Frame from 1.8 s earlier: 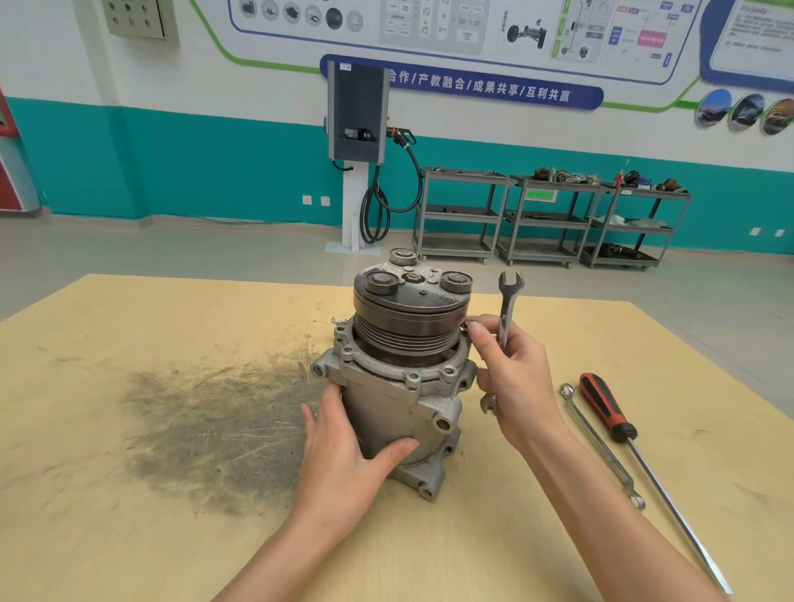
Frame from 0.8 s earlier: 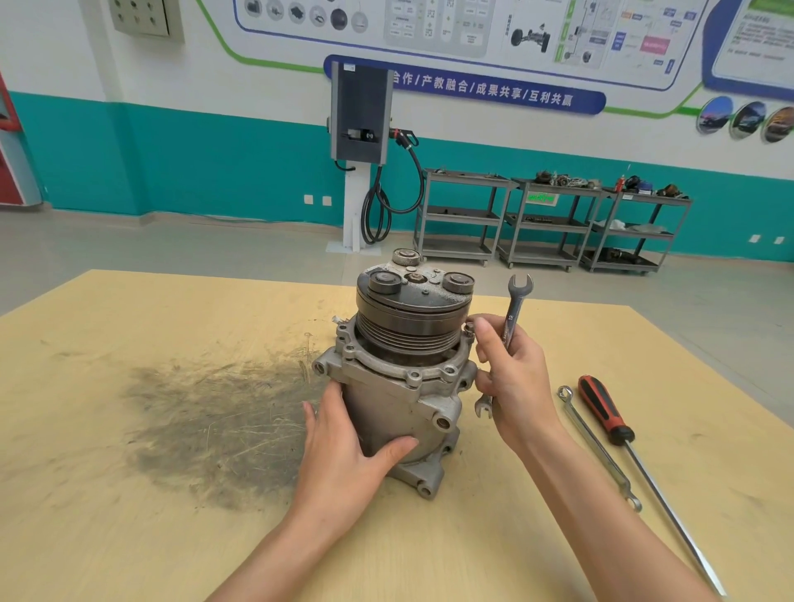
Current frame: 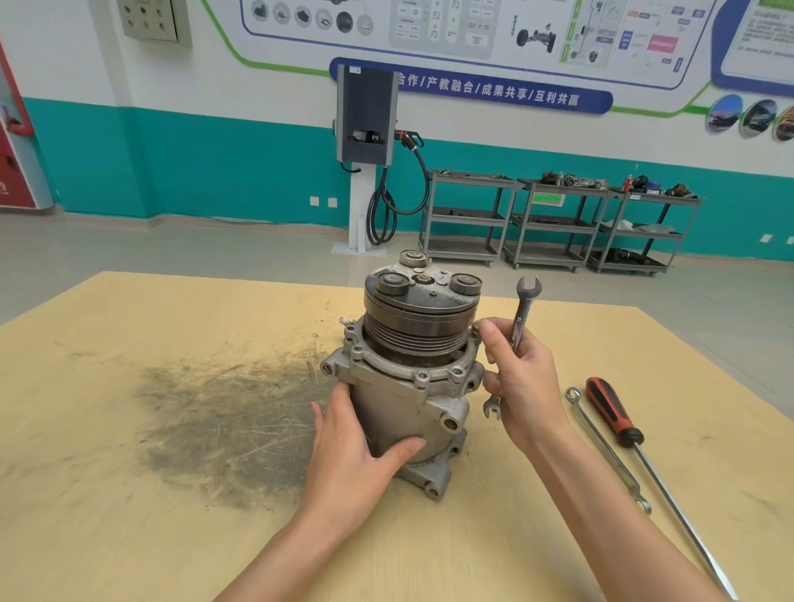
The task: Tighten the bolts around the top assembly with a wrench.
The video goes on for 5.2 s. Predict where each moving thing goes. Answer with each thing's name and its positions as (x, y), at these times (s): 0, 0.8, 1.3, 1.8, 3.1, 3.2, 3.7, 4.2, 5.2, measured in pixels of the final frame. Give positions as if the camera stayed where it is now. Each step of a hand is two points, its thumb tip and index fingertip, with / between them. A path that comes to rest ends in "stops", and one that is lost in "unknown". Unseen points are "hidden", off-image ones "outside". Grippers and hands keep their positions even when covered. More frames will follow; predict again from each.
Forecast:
left hand: (423, 435)/(356, 371) (421, 432)/(356, 371) (424, 432)/(351, 368) (416, 432)/(335, 368) (420, 435)/(354, 366) (420, 434)/(354, 367) (422, 434)/(355, 368) (422, 435)/(356, 365) (422, 437)/(362, 368)

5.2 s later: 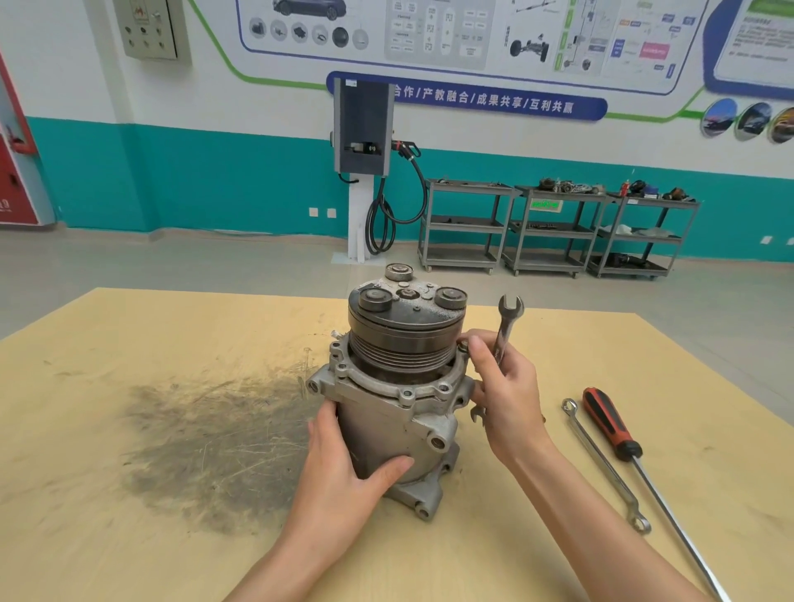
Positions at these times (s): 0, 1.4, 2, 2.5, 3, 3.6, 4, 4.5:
silver open-end wrench: (495, 357) (505, 308) (530, 326) (537, 319) (499, 312) (502, 318) (552, 343) (548, 301)
left hand: (411, 455)/(350, 384) (409, 464)/(332, 384) (410, 463)/(335, 384) (408, 463)/(334, 385) (408, 458)/(332, 391) (410, 465)/(342, 386) stops
right hand: (471, 337)/(459, 344) (512, 273)/(486, 306) (536, 297)/(509, 324) (547, 293)/(511, 322) (500, 289)/(487, 314) (500, 296)/(491, 318) (529, 310)/(507, 343) (557, 277)/(511, 310)

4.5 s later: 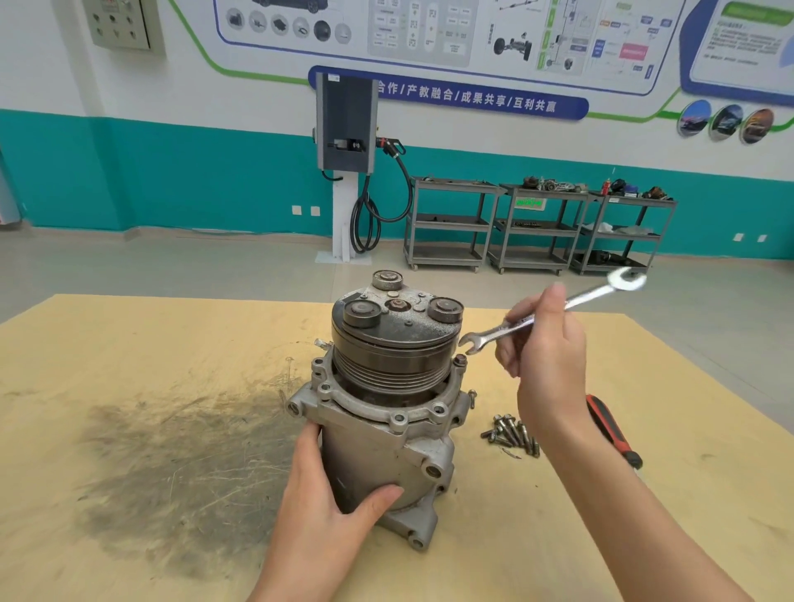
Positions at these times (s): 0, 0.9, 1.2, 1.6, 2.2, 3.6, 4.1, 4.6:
silver open-end wrench: (548, 312) (502, 325) (503, 329) (531, 337) (523, 319) (542, 310) (477, 323) (572, 379)
left hand: (398, 491)/(322, 405) (404, 497)/(340, 406) stops
right hand: (558, 285)/(508, 321) (500, 300)/(485, 326) (501, 302)/(484, 329) (529, 310)/(498, 339) (534, 287)/(493, 323) (548, 279)/(505, 316) (477, 290)/(465, 327) (550, 328)/(506, 360)

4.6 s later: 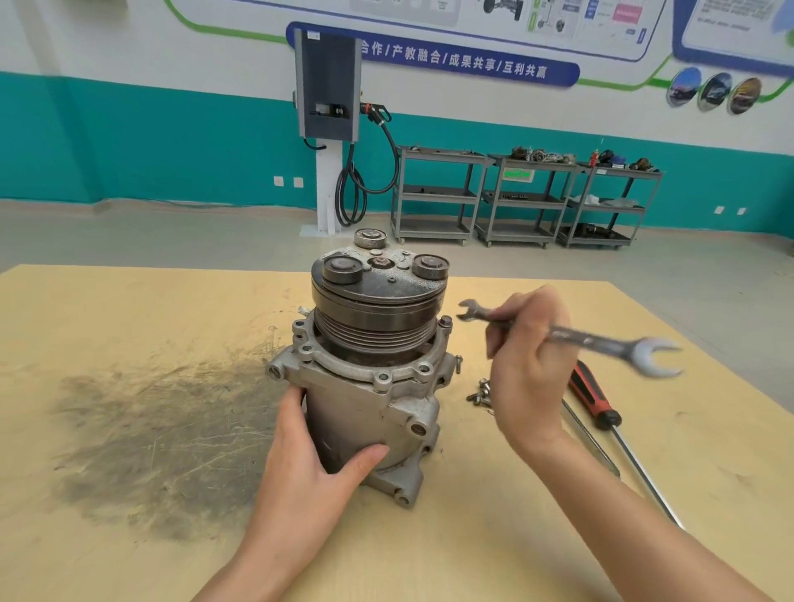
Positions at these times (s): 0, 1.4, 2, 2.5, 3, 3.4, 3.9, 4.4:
silver open-end wrench: (558, 334) (557, 292) (464, 275) (458, 276) (455, 288) (539, 326) (517, 278) (485, 284)
right hand: (538, 282)/(492, 318) (554, 249)/(496, 292) (456, 233)/(453, 284) (448, 236)/(451, 287) (446, 254)/(446, 295) (509, 278)/(472, 319) (519, 240)/(479, 288) (479, 246)/(461, 290)

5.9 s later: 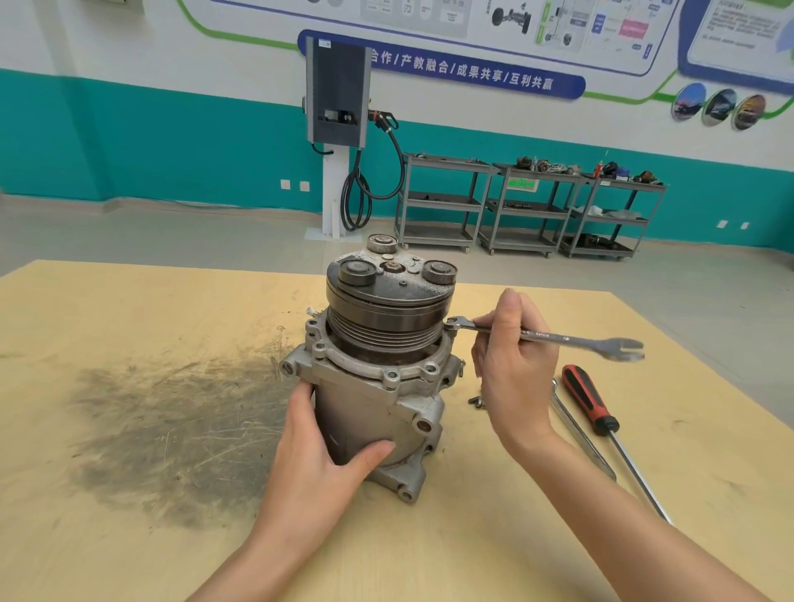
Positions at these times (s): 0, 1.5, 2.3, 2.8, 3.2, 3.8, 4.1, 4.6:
silver open-end wrench: (540, 336) (418, 268) (526, 374) (506, 409) (535, 348) (505, 361) (498, 367) (489, 367)
steel hex bolt: hidden hidden hidden hidden (480, 329) (456, 334) (451, 342) (450, 341)
left hand: (393, 448)/(327, 368) (403, 453)/(321, 378) (412, 485)/(315, 380) (406, 475)/(316, 383) (411, 464)/(324, 389) (412, 463)/(315, 376) (411, 472)/(323, 382) (411, 467)/(336, 379)
right hand: (506, 290)/(478, 325) (359, 320)/(385, 256) (490, 372)/(486, 369) (474, 404)/(468, 389) (480, 319)/(474, 310) (455, 342)/(450, 331) (446, 351)/(449, 338) (440, 344)/(447, 329)

